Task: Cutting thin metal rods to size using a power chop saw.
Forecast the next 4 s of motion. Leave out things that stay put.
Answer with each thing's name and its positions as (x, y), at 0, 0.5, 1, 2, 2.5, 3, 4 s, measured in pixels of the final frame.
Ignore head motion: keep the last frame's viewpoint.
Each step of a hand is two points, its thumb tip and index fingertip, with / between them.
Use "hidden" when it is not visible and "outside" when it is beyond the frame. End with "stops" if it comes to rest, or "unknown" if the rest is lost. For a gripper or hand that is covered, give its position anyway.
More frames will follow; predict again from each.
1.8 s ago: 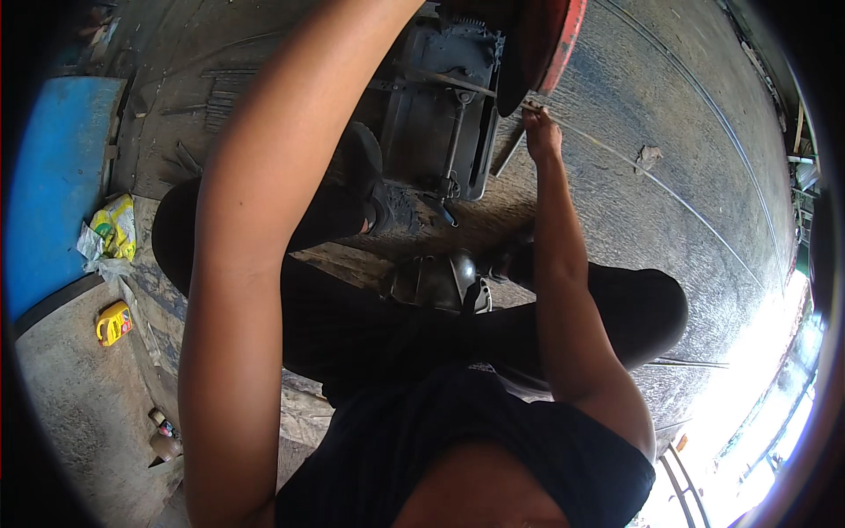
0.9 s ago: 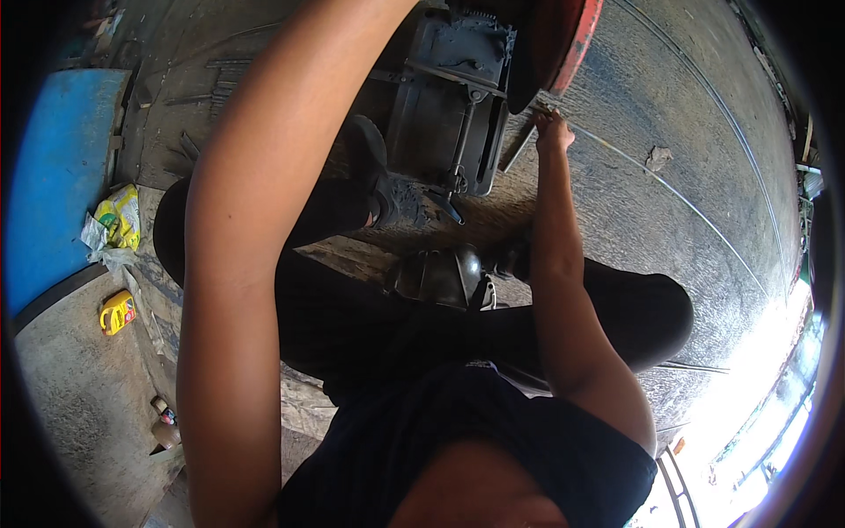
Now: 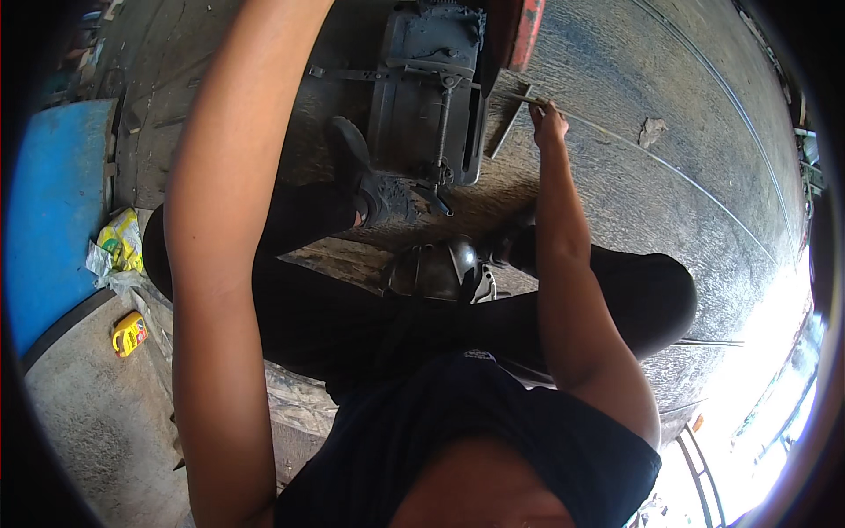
chop saw head with red guard and handle: (515, 33) (517, 37) (516, 42) (513, 54) (513, 57) (512, 65) (509, 66)
metal vise crank handle: (437, 201) (437, 201) (437, 201) (426, 202) (429, 199) (432, 207) (452, 186)
right hand: (551, 100)/(548, 103) (552, 101)/(546, 104) (550, 122)/(548, 122) (445, 183)/(438, 188) (452, 188)/(435, 183) (418, 197)/(439, 193) (468, 171)/(471, 181)

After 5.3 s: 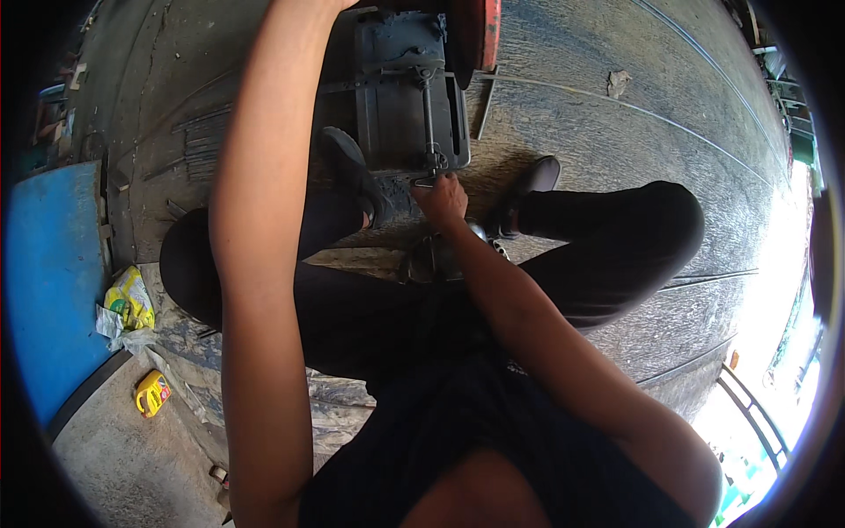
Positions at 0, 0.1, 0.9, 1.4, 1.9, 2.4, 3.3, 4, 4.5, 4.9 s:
metal vise crank handle: (426, 182) (426, 181) (430, 182) (435, 187) (434, 184) (451, 165) (422, 180) (430, 173) (432, 181) (431, 182)
right hand: (411, 190)/(436, 182) (411, 189)/(434, 182) (446, 180)/(432, 179) (441, 179)/(439, 183) (433, 172)/(430, 176) (471, 155)/(460, 171) (411, 191)/(433, 182) (415, 183)/(433, 180) (441, 173)/(423, 170) (450, 177)/(430, 179)

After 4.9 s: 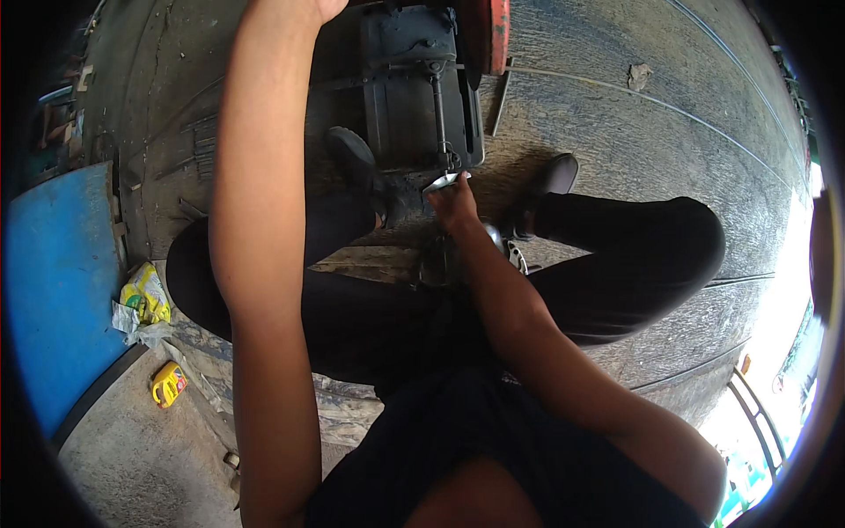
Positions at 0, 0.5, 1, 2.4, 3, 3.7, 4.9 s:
chop saw head with red guard and handle: (490, 36) (485, 38) (485, 40) (487, 25) (484, 31) (434, 19) (444, 37)
left hand: outside outside outside outside outside (425, 6)/(431, 10) (441, 77)/(436, 71)
right hand: (464, 173)/(443, 175) (444, 174)/(442, 172) (463, 168)/(443, 174) (538, 105)/(540, 109) outside outside (465, 50)/(495, 2)

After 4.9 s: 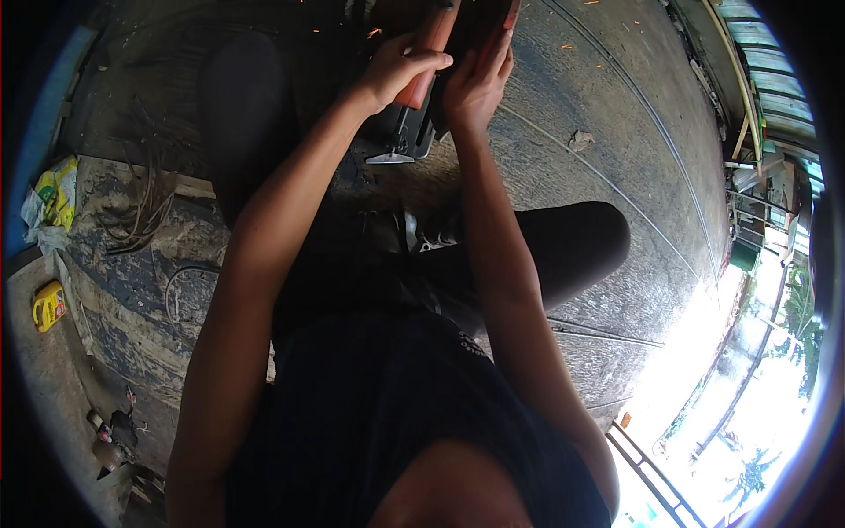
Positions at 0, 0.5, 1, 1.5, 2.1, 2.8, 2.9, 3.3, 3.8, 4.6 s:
chop saw head with red guard and handle: (465, 36) (464, 41) (463, 47) stops

